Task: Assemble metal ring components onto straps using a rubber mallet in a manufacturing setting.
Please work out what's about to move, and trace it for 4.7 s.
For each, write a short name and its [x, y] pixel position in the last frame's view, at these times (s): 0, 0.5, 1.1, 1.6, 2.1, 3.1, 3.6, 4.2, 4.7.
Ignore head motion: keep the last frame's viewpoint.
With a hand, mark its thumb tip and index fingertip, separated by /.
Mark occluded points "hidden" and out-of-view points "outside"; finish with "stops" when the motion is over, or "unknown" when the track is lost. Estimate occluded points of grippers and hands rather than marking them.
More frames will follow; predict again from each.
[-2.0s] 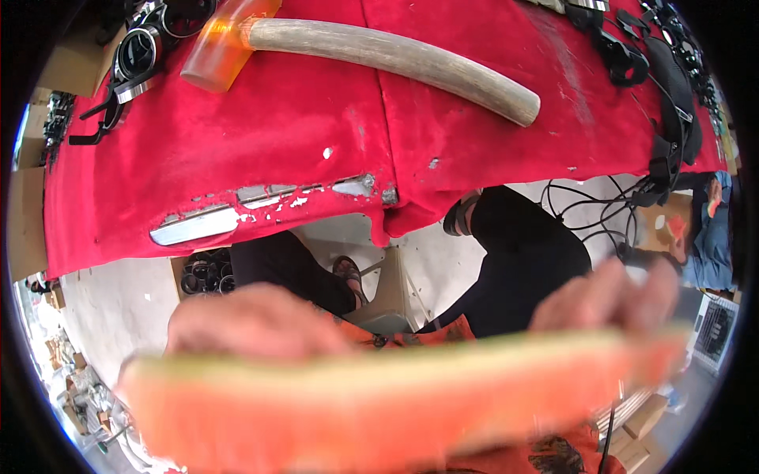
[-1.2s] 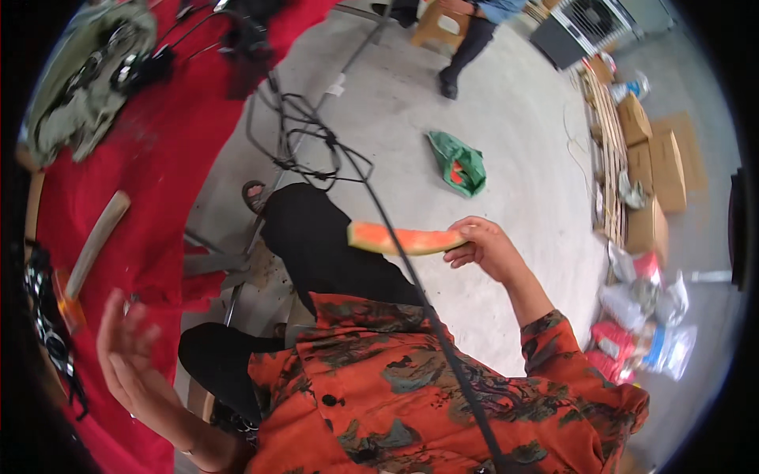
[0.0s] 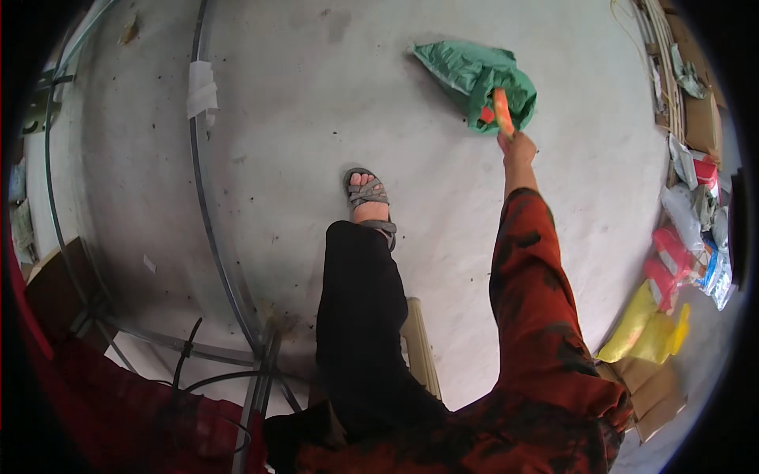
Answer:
watermelon slice rind: [503, 113] [477, 95] [477, 107] stops
white tissue: [202, 90] [202, 90] [202, 90] [202, 90] [358, 197] outside outside outside outside
right hand: [509, 127]/[506, 127] [491, 101]/[486, 96] [460, 117]/[464, 115] [209, 110]/[208, 93] [386, 175]/[378, 183] outside outside outside outside

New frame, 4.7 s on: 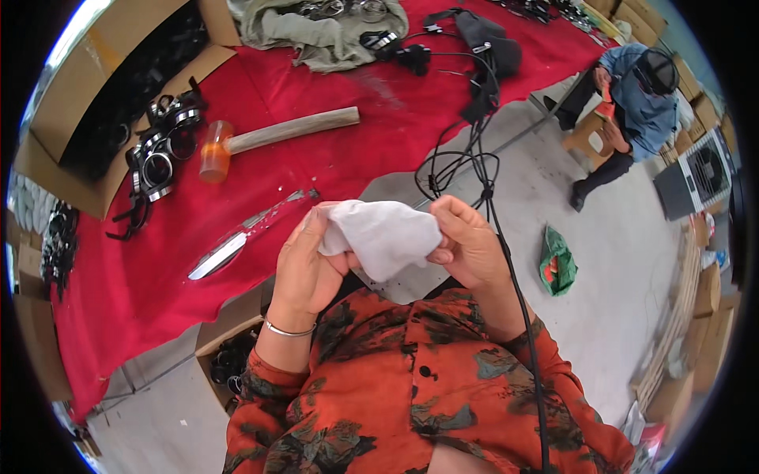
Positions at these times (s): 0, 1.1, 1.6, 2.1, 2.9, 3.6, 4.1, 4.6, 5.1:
white tissue: [379, 236] [466, 382] [537, 402] [436, 267] [417, 271] [496, 224] [464, 169] [459, 181] [458, 182]
left hand: [311, 206]/[342, 198] [217, 469]/outside outside [405, 279]/[426, 271] [394, 264]/[403, 247] [328, 204]/[344, 148] [350, 200]/[345, 148] unknown
right hand: [444, 209]/[438, 216] [404, 251]/[390, 258] [399, 264]/[388, 269] [470, 276]/[430, 271] [414, 265]/[409, 269] [498, 216]/[499, 219] [466, 175]/[465, 173] [464, 195]/[466, 193] [456, 198]/[461, 189]

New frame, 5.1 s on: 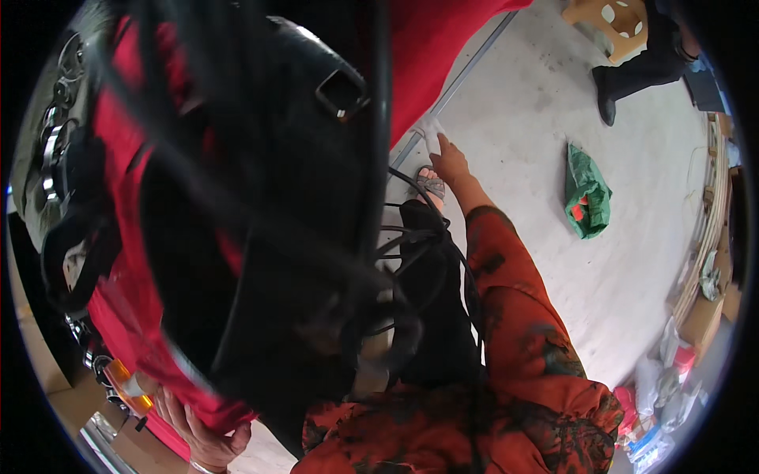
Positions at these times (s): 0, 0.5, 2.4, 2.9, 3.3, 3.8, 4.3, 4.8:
orange rubber mallet with wooden handle: [135, 385] [135, 385] [135, 378] [138, 392] [143, 392] [141, 391] [147, 393] [196, 438]
pile of black frames with metal rings: [101, 355] [101, 355] [101, 355] [101, 355] [115, 315] [104, 352] [106, 360] [106, 360]
left hand: [240, 423]/[184, 402] [257, 408]/[199, 377] [149, 413]/[126, 413] [114, 386]/[112, 376] [83, 316]/[73, 311] [82, 355]/[79, 329] [141, 414]/[138, 408] [131, 415]/[130, 410]
right hand: [434, 155]/[439, 134] [485, 305]/[485, 304] [132, 370]/[122, 356] [151, 386]/[132, 370] [157, 391]/[138, 375] [154, 387]/[135, 373] [165, 385]/[136, 371] [221, 444]/[224, 428]

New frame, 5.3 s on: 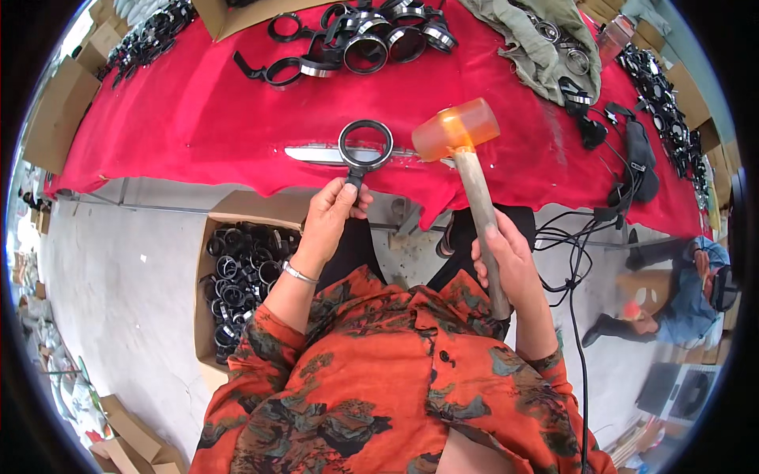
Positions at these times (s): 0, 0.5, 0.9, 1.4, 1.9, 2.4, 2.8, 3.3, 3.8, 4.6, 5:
orange rubber mallet with wooden handle: [474, 190] [440, 209] [444, 138] [403, 106] [410, 100] [384, 163] [458, 194] [473, 146] [450, 138] [461, 180] [448, 174]
black handled frame with metal ring: [364, 147] [368, 140] [374, 142] [370, 144] [371, 143] [383, 144] [378, 143] [372, 141] [296, 222] hidden hidden
black handled frame with metal ring: [280, 72] [280, 72] [280, 72] [280, 72] [280, 72] [280, 72] [280, 72] [280, 72] [280, 72] [270, 72] [317, 119]
left hand: [351, 184]/[361, 194] [355, 173]/[360, 191] [361, 174]/[367, 191] [358, 178]/[362, 197] [360, 178]/[363, 196] [365, 178]/[368, 193] [364, 176]/[366, 193] [366, 181]/[369, 194] [301, 256]/[296, 258] [257, 90]/[260, 78] [308, 141]/[307, 140]
right hand: [490, 228]/[478, 206] [462, 256]/[471, 217] [454, 185]/[465, 158] [427, 145]/[433, 124] [435, 151]/[444, 118] [427, 204]/[427, 161] [477, 250]/[478, 216] [481, 195]/[481, 164] [467, 171]/[461, 158] [469, 217]/[473, 190] [457, 220]/[457, 192]

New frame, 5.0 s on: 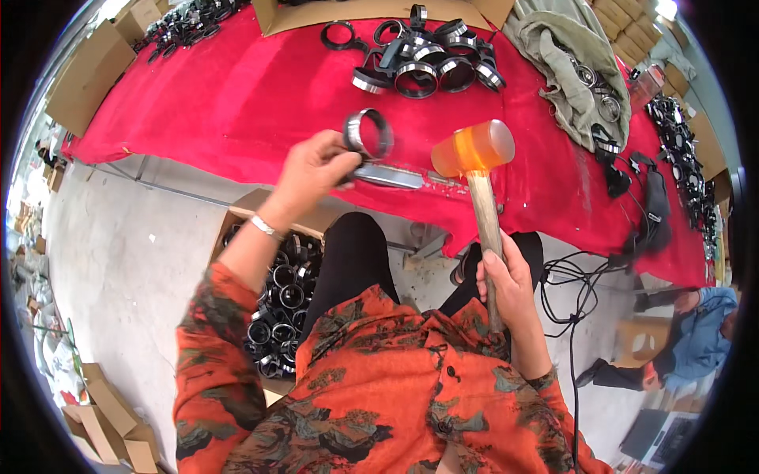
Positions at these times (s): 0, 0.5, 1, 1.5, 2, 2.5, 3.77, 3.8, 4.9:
orange rubber mallet with wooden handle: [484, 209] [455, 219] [460, 230] [400, 149] [488, 140] [480, 186] [458, 147] [461, 149] [466, 211]
black handled frame with metal ring: [366, 135] [380, 164] [390, 159] [393, 174] [396, 177] [393, 175] [391, 169] [393, 168] hidden
left hand: [355, 155]/[353, 153] [371, 192]/[383, 204] [376, 189]/[386, 209] [373, 201]/[379, 224] [376, 208]/[380, 229] [371, 204]/[379, 227] [376, 199]/[383, 221] [377, 199]/[384, 221] [360, 92]/[360, 75]
right hand: [488, 254]/[489, 226] [462, 268]/[471, 236] [477, 265]/[484, 228] [432, 201]/[441, 167] [501, 190]/[499, 163] [491, 221]/[489, 205] [461, 201]/[466, 182] [467, 204]/[472, 186] [480, 251]/[478, 232]

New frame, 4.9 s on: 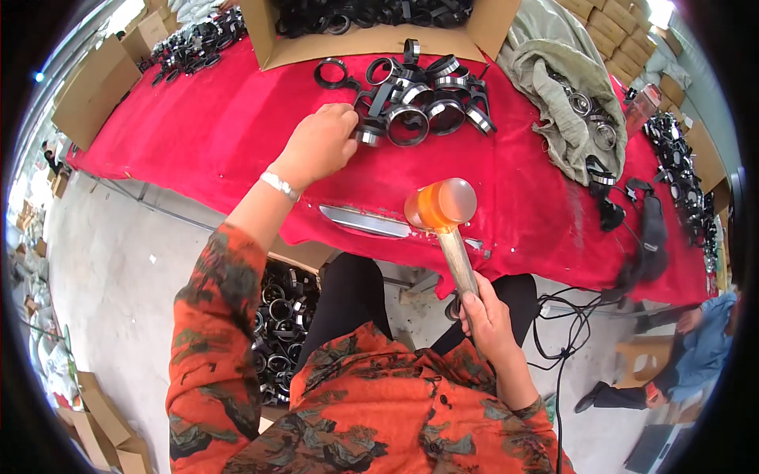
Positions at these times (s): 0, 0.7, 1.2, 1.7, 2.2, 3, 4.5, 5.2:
orange rubber mallet with wooden handle: [455, 255] [459, 263] [467, 270] [458, 277] [502, 248] [455, 201] [502, 271] [474, 242]
black handled frame with metal ring: [366, 132] [403, 173] [392, 139] [391, 212] [390, 210] [393, 217] [396, 213] [341, 262]
left hand: [352, 137]/[353, 119] [394, 207]/[390, 168] [376, 153]/[369, 155] [373, 233]/[373, 237] [383, 246]/[389, 255] [374, 244]/[378, 260] [377, 242]/[381, 259] [331, 297]/[324, 303]
right hand: [468, 295]/[467, 275] [470, 300]/[466, 279] [478, 305]/[469, 289] [470, 320]/[472, 296] [500, 313]/[508, 275] [466, 253]/[473, 230] [491, 321]/[498, 290] [485, 269]/[479, 264]

